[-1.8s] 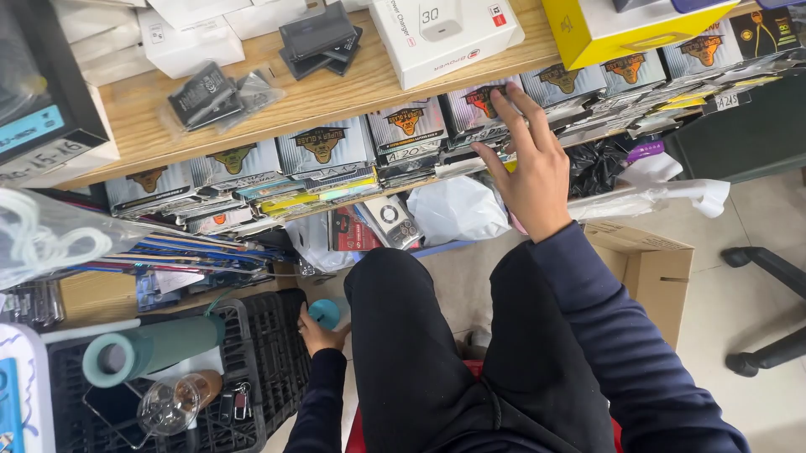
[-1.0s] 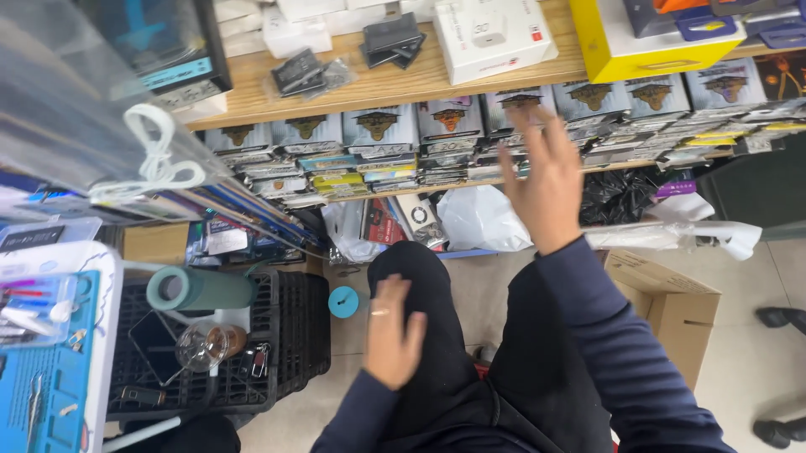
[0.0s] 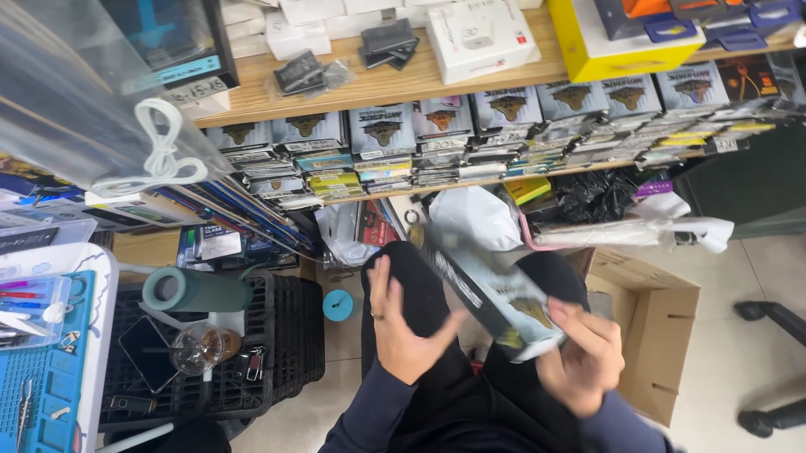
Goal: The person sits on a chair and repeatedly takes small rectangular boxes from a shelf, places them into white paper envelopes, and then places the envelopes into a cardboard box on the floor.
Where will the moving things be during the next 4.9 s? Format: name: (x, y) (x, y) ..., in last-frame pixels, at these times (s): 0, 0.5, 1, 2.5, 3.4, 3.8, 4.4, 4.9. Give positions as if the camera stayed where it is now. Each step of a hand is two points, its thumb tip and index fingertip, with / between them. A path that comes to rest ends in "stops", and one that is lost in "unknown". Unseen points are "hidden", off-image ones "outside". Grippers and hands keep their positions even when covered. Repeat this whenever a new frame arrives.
anti-static screen protector box: (495, 293) (460, 294) (460, 313) (493, 323) (492, 325) (500, 307) (495, 306) (480, 315)
open brown cardboard box: (633, 325) (627, 326) (635, 341) outside stops
left hand: (464, 309)/(394, 283) (480, 338)/(439, 285) (494, 368)/(448, 310) (467, 354)/(472, 310) (483, 361)/(465, 306) (456, 317)/(445, 290) (446, 311)/(443, 289) (453, 314)/(420, 290)
right hand: (540, 321)/(561, 317) (598, 362)/(598, 352) (580, 390)/(580, 382) (539, 323)/(529, 309) (529, 333)/(526, 311) (546, 328)/(542, 304) (544, 328)/(555, 312) (522, 352)/(538, 328)

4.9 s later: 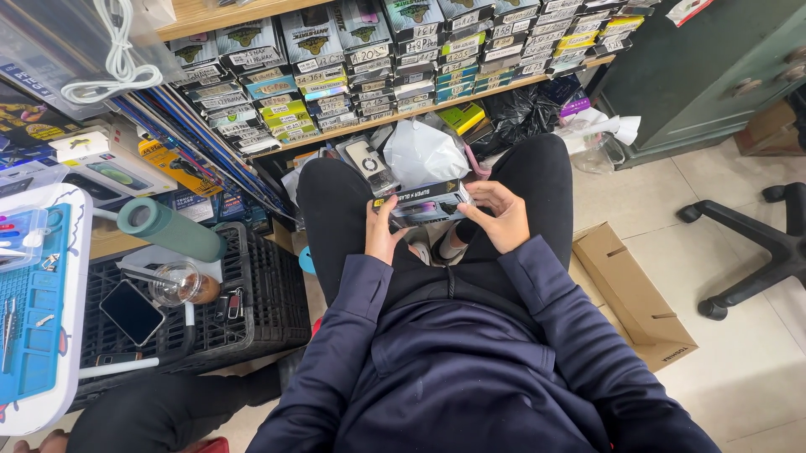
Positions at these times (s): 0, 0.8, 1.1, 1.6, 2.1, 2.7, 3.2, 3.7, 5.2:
anti-static screen protector box: (426, 203) (432, 198) (425, 204) (425, 203) (428, 203) (433, 189) (441, 207) (437, 216) (395, 203)
left hand: (398, 195)/(373, 197) (399, 194)/(392, 186) (385, 189)/(387, 198) (382, 193)/(386, 199) (384, 194)/(387, 198) (451, 215)/(403, 151) (475, 240)/(401, 171) (474, 240)/(393, 184) (368, 189)/(343, 196)
right hand: (456, 206)/(467, 185) (473, 190)/(481, 175) (460, 203)/(469, 188) (458, 204)/(466, 184) (462, 208)/(480, 205) (461, 201)/(459, 207) (467, 196)/(455, 206) (456, 201)/(452, 210) (459, 218)/(445, 202)

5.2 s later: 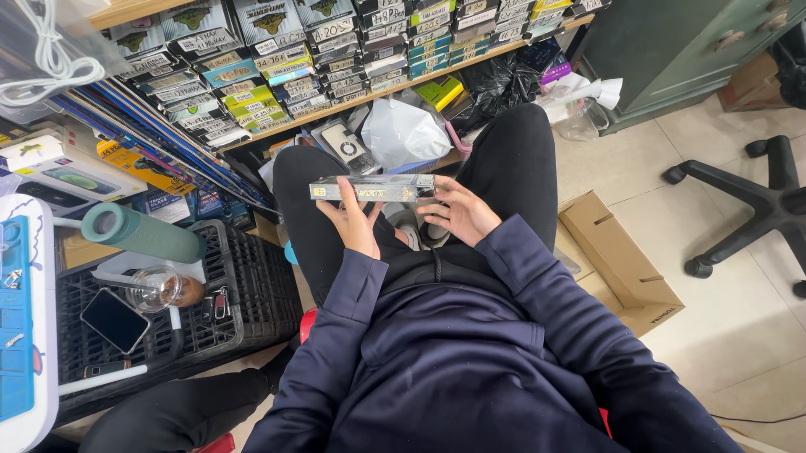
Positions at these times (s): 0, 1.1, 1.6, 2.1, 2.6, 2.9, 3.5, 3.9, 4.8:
anti-static screen protector box: (373, 189) (376, 192) (386, 192) (386, 185) (380, 188) (375, 186) (377, 187) (380, 188) (393, 189)
left hand: (342, 177)/(318, 185) (339, 184)/(337, 193) (353, 180)/(348, 197) (345, 180)/(348, 197) (349, 180)/(346, 193) (344, 176)/(337, 192) (349, 177)/(339, 186) (353, 177)/(344, 184) (363, 175)/(351, 192)
right hand: (440, 200)/(426, 183) (444, 192)/(440, 172) (444, 182)/(460, 184) (428, 191)/(441, 169) (426, 199)/(429, 173) (421, 202)/(424, 173) (423, 198)/(421, 180) (423, 197)/(420, 183) (441, 195)/(429, 184)

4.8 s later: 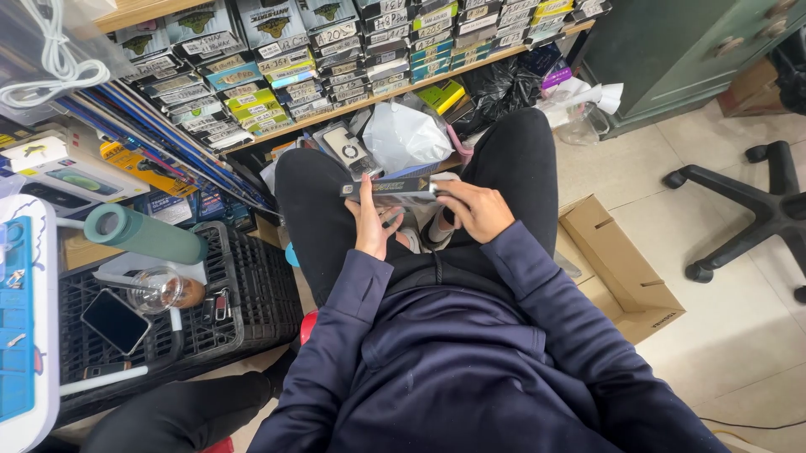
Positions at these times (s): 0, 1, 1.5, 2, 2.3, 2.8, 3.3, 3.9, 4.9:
anti-static screen protector box: (397, 190) (411, 173) (438, 159) (432, 169) (403, 167) (389, 166) (385, 167) (384, 167) (439, 257)
stack of white sleeves: hidden hidden hidden hidden hidden hidden hidden (444, 196) (462, 177)
left hand: (367, 176)/(355, 193) (383, 171)/(359, 166) (471, 189)/(447, 116) (474, 193)/(425, 112) (427, 192)/(392, 112) (371, 184)/(361, 115) (344, 162)/(352, 137) (333, 159)/(343, 127) (454, 213)/(444, 183)
right hand: (444, 196)/(432, 185) (463, 176)/(460, 167) (465, 176)/(453, 198) (445, 179)/(420, 189) (435, 198)/(420, 199) (439, 190)/(438, 194) (442, 194)/(445, 198) (441, 196)/(442, 183) (493, 180)/(501, 151)

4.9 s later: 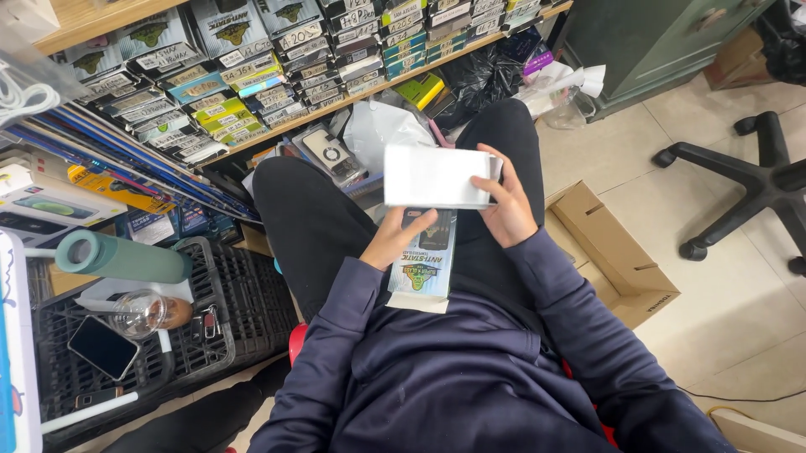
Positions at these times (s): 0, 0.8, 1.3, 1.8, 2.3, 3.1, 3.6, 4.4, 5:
anti-static screen protector box: (423, 260) (506, 178) (580, 282) (576, 300) (579, 299) (590, 295) stops
stack of white sleeves: (441, 177) (367, 189) (361, 198) (370, 198) (397, 215) (410, 223) (391, 219) (391, 233) (395, 235)
single white sleeve: hidden hidden hidden hidden hidden (412, 226) (421, 210) (442, 213) (416, 226)
left hand: (435, 215)/(424, 184) (375, 178)/(381, 184) (369, 191)/(375, 197) (382, 185)/(396, 210) (395, 216)/(399, 197) (405, 202)/(406, 190) (391, 196)/(393, 192) (364, 175)/(400, 181) (364, 184)/(395, 194)
right hand: (473, 178)/(479, 147) (533, 193)/(540, 166) (590, 288)/(584, 293) (582, 308)/(590, 309) (558, 156)/(544, 160) (414, 184)/(422, 176) (436, 173)/(442, 161) (450, 168)/(451, 161) (441, 173)/(428, 185)

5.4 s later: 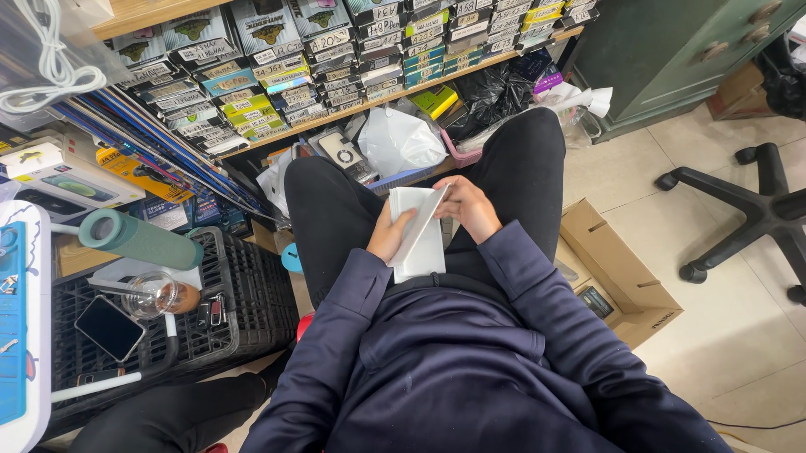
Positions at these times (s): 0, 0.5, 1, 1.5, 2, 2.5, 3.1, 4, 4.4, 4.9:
single white sleeve: (421, 224) (420, 205) (421, 196) (418, 191) (431, 203) (422, 227) (423, 225) (418, 231) stops
left hand: (417, 208)/(405, 191) (396, 196)/(405, 188) (400, 195)/(405, 209) (404, 188)/(411, 197) (426, 211)/(425, 206) (429, 210)/(430, 213) (436, 213)/(433, 214) (421, 201)/(423, 220) (414, 196)/(416, 218) (408, 196)/(417, 210)
right hand: (451, 194)/(436, 187) (457, 171)/(456, 174) (465, 168)/(464, 165) (466, 169)/(461, 172) (473, 167)/(467, 169) (441, 189)/(440, 187) (448, 177)/(447, 177) (473, 159)/(470, 155) (449, 178)/(443, 149) (457, 172)/(461, 140)

